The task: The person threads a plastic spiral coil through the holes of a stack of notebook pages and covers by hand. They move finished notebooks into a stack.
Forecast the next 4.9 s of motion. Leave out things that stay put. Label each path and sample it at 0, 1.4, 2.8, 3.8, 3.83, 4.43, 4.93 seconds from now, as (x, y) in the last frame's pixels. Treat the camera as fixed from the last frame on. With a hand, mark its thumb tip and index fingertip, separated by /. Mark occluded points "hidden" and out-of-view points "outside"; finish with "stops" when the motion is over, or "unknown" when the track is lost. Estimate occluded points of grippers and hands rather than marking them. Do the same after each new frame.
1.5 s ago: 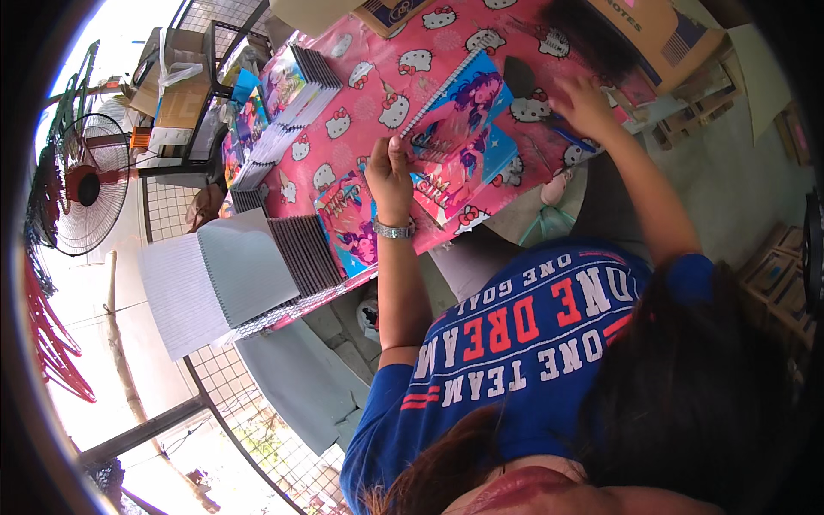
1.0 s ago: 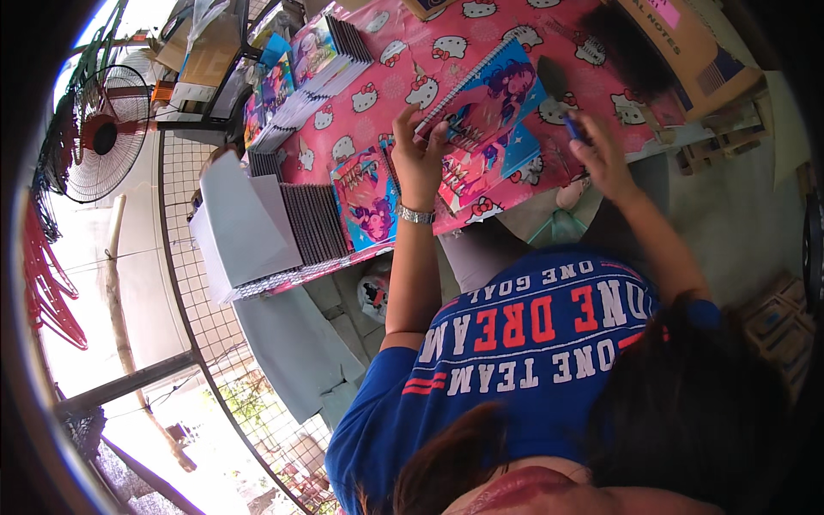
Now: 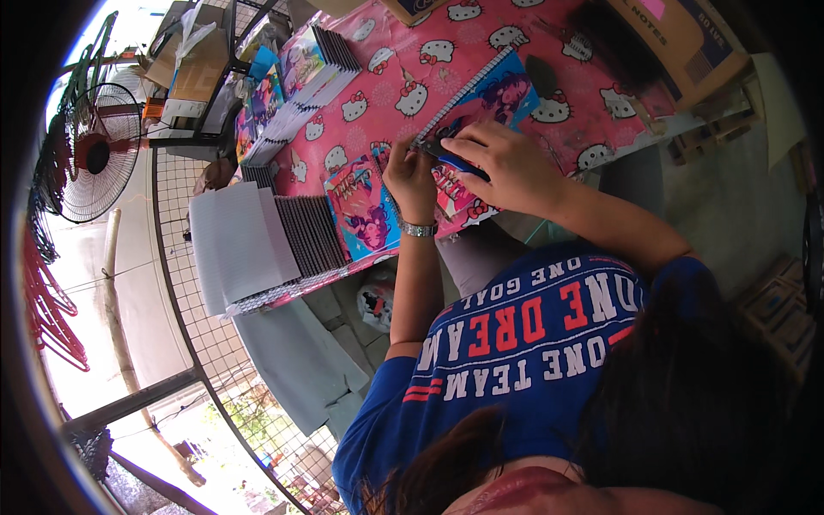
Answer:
blue-handled pliers: (453, 160) (605, 130) stops
pink and blue Glam Girl notebook: (483, 113) (372, 199) stops
pink and blue Glam Girl notebook: (453, 193) (453, 193) (482, 146) (482, 148) (481, 147) (471, 145) (479, 129)
black spiral coil: hidden hidden (544, 134) (501, 109) (501, 111) (497, 131) (498, 118)
left hand: (424, 144)/(419, 134) (446, 126)/(440, 116) (450, 127)/(448, 120) (448, 125)/(443, 112) (444, 126)/(438, 111) (461, 130)/(459, 116) (463, 120)/(462, 107)
right hand: (466, 182)/(449, 141) (593, 44)/(593, 41) (514, 86)/(511, 77) (487, 121)/(478, 92) (488, 123)/(477, 92) (498, 124)/(486, 98) (499, 103)/(477, 99)

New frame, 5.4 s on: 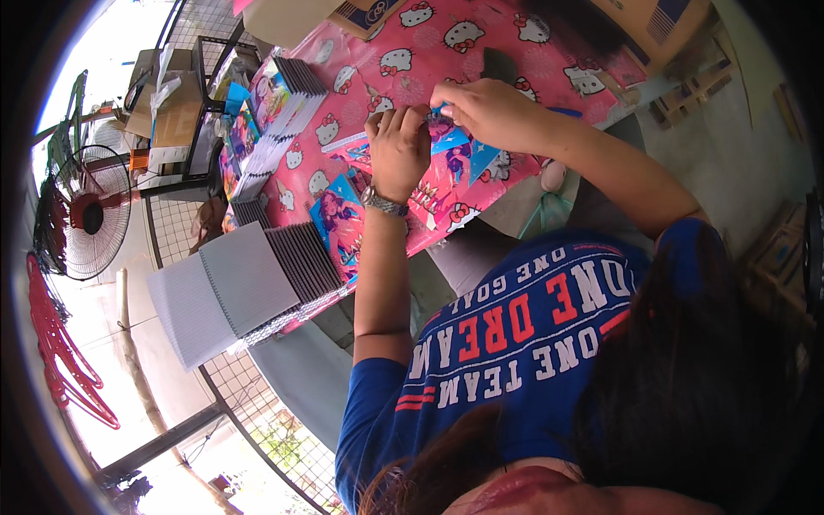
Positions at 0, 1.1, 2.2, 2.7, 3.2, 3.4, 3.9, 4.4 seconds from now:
dark rubber pad: (500, 66) (474, 132) (450, 111) (457, 121) (429, 121) (423, 119) (414, 110) (484, 62)
pink and blue Glam Girl notebook: (427, 142) (427, 150) (428, 148) (435, 148) (446, 152) (446, 152) (451, 154) (414, 114)
black spiral coil: (458, 121) (507, 158) (475, 143) (511, 144) (476, 148) (472, 143) (456, 142) (385, 100)
left hand: (423, 127)/(425, 108) (459, 163)/(444, 143) (418, 150)/(403, 129) (443, 154)/(425, 135) (417, 152)/(405, 133) (406, 151)/(391, 135) (411, 147)/(395, 135) (369, 152)/(368, 149)
right hand: (449, 114)/(436, 101) (477, 139)/(460, 136) (443, 118)/(428, 122) (456, 136)/(440, 133) (431, 126)/(412, 128) (423, 135)/(411, 128) (409, 127)/(397, 131) (535, 117)/(537, 76)

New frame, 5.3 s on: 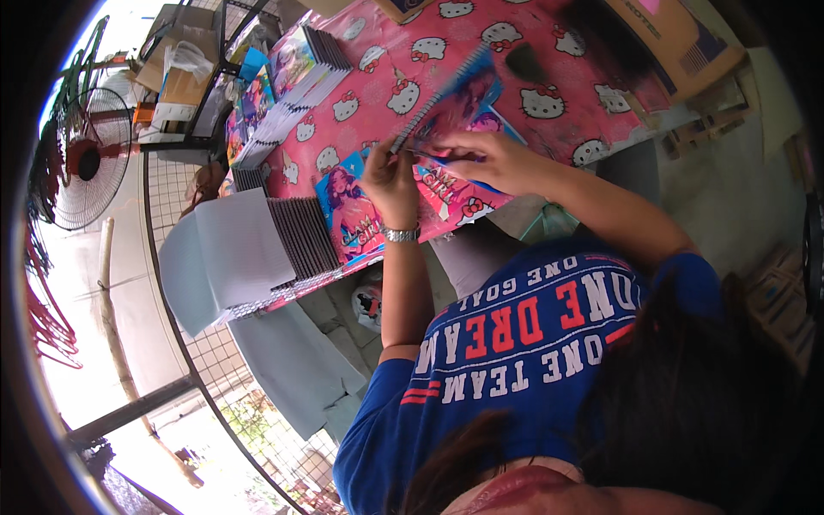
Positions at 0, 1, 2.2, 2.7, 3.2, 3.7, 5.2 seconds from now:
blue-handled pliers: (444, 157) (564, 130) stops
pink and blue Glam Girl notebook: (451, 109) (371, 208) hidden hidden hidden hidden hidden
small stack of spiral notebooks: (357, 211) (376, 208) (453, 113) (441, 116) (452, 115) (455, 110) (188, 272)
left hand: (399, 149)/(396, 137) (331, 186)/(346, 191) (451, 159)/(404, 133) (457, 160)/(432, 143) (335, 237)/(311, 239) (229, 245)/(199, 239) (163, 296)/(186, 288)
right hand: (456, 176)/(447, 157) (379, 209)/(408, 195) (499, 140)/(485, 55) (487, 150)/(478, 67) (497, 145)/(482, 84) (500, 141)/(484, 78) (168, 269)/(196, 250)

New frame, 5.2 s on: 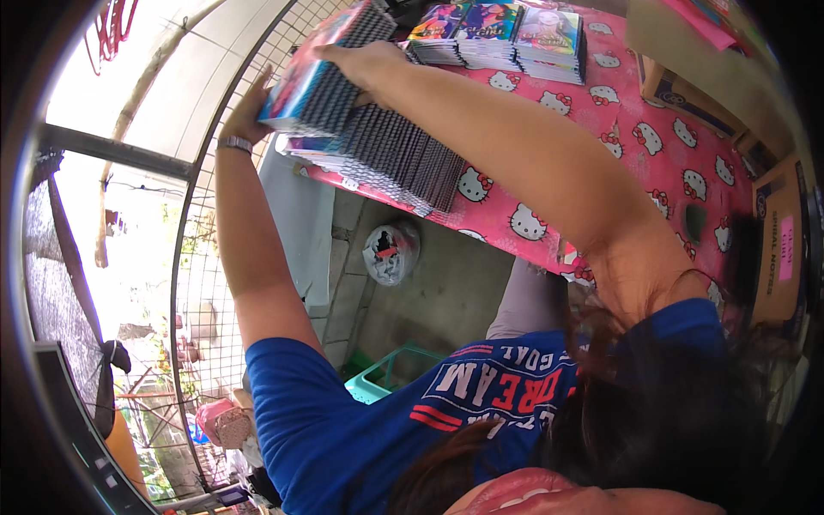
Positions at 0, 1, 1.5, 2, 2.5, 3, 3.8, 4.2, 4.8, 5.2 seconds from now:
black spiral coil: hidden hidden hidden hidden (720, 300) (735, 275) (742, 275) (751, 268) (753, 285) (741, 260)
left hand: (261, 71)/(289, 87) (243, 77)/(249, 88) (305, 50)/(294, 51) (608, 182)/(619, 170) (594, 160)/(596, 132) (392, 7)/outside (283, 88)/(272, 102) outside outside outside
right hand: (312, 51)/(346, 66) (701, 181)/(701, 173) (721, 243)/(730, 240) (738, 232)/(748, 217) (714, 269)/(718, 259) (732, 254)/(736, 242) (739, 262)/(742, 250) (747, 261)/(753, 246) (751, 277)/(757, 262) (739, 251)/(738, 236)

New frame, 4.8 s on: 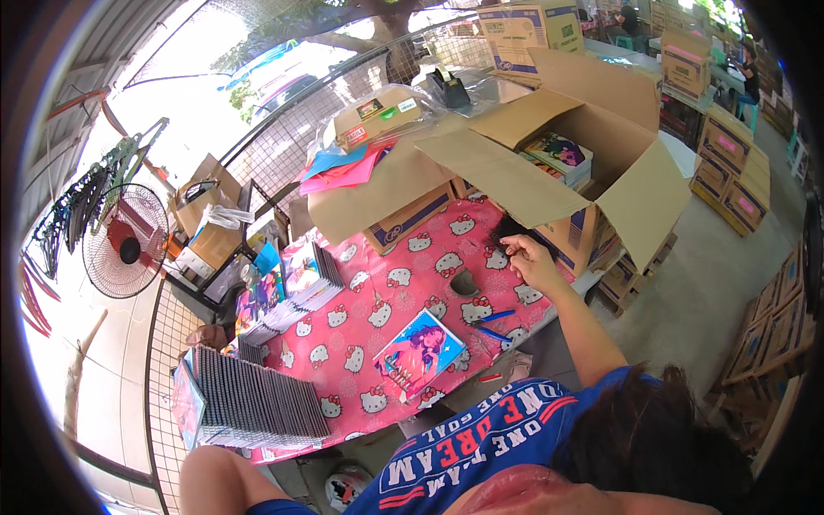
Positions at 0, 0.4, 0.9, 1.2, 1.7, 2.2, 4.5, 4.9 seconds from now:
pink and blue Glam Girl notebook: (418, 354) (418, 354) (418, 354) (425, 352) (417, 344) (411, 339) (403, 339) (404, 336)
black spiral coil: (518, 255) (491, 262) (527, 271) (497, 293) (493, 300) (446, 330) (430, 328) (431, 327)
left hand: outside outside (405, 319)/(406, 312) (409, 329)/(407, 325) (388, 321)/(386, 315) (403, 329)/(402, 319) (411, 335)/(407, 328) (412, 335)/(409, 327)
right hand: (509, 257)/(502, 244) (480, 263)/(474, 257) (518, 274)/(510, 266) (487, 298)/(478, 289) (488, 302)/(477, 291) (426, 351)/(430, 313) (437, 322)/(421, 318) (440, 323)/(421, 320)

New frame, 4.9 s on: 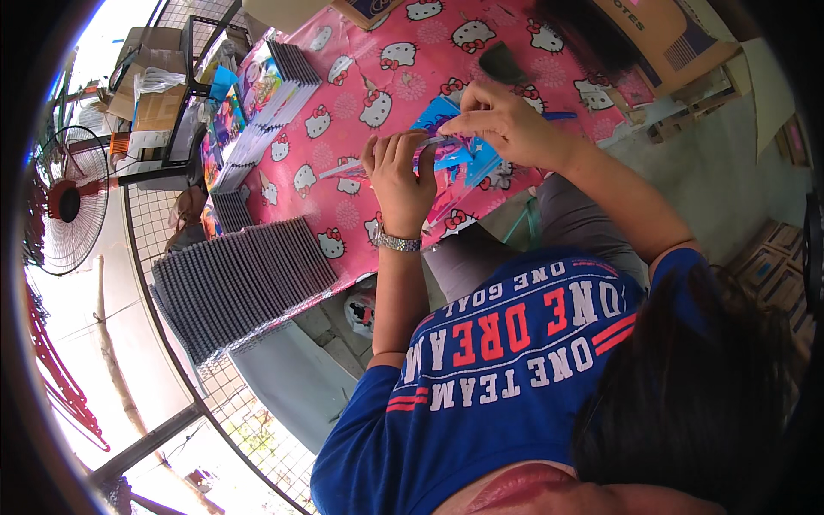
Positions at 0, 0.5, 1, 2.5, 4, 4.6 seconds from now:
dark rubber pad: (501, 63) (501, 63) (500, 57) (476, 155) (431, 138) (431, 132)
pink and blue Glam Girl notebook: (418, 154) (425, 160) (419, 168) (427, 164) (447, 164) (458, 161)
black spiral coil: (461, 136) (461, 147) (484, 150) (492, 171) (477, 161) (483, 157)
left hand: (428, 146)/(424, 136) (430, 156)/(433, 137) (445, 160)/(445, 143) (459, 177)/(440, 158) (417, 163)/(407, 146) (415, 158)/(400, 144)
right hand: (474, 129)/(445, 127) (465, 140)/(451, 129) (468, 81)/(477, 70) (492, 167)/(459, 152) (439, 145)/(417, 141) (436, 144)/(414, 141)

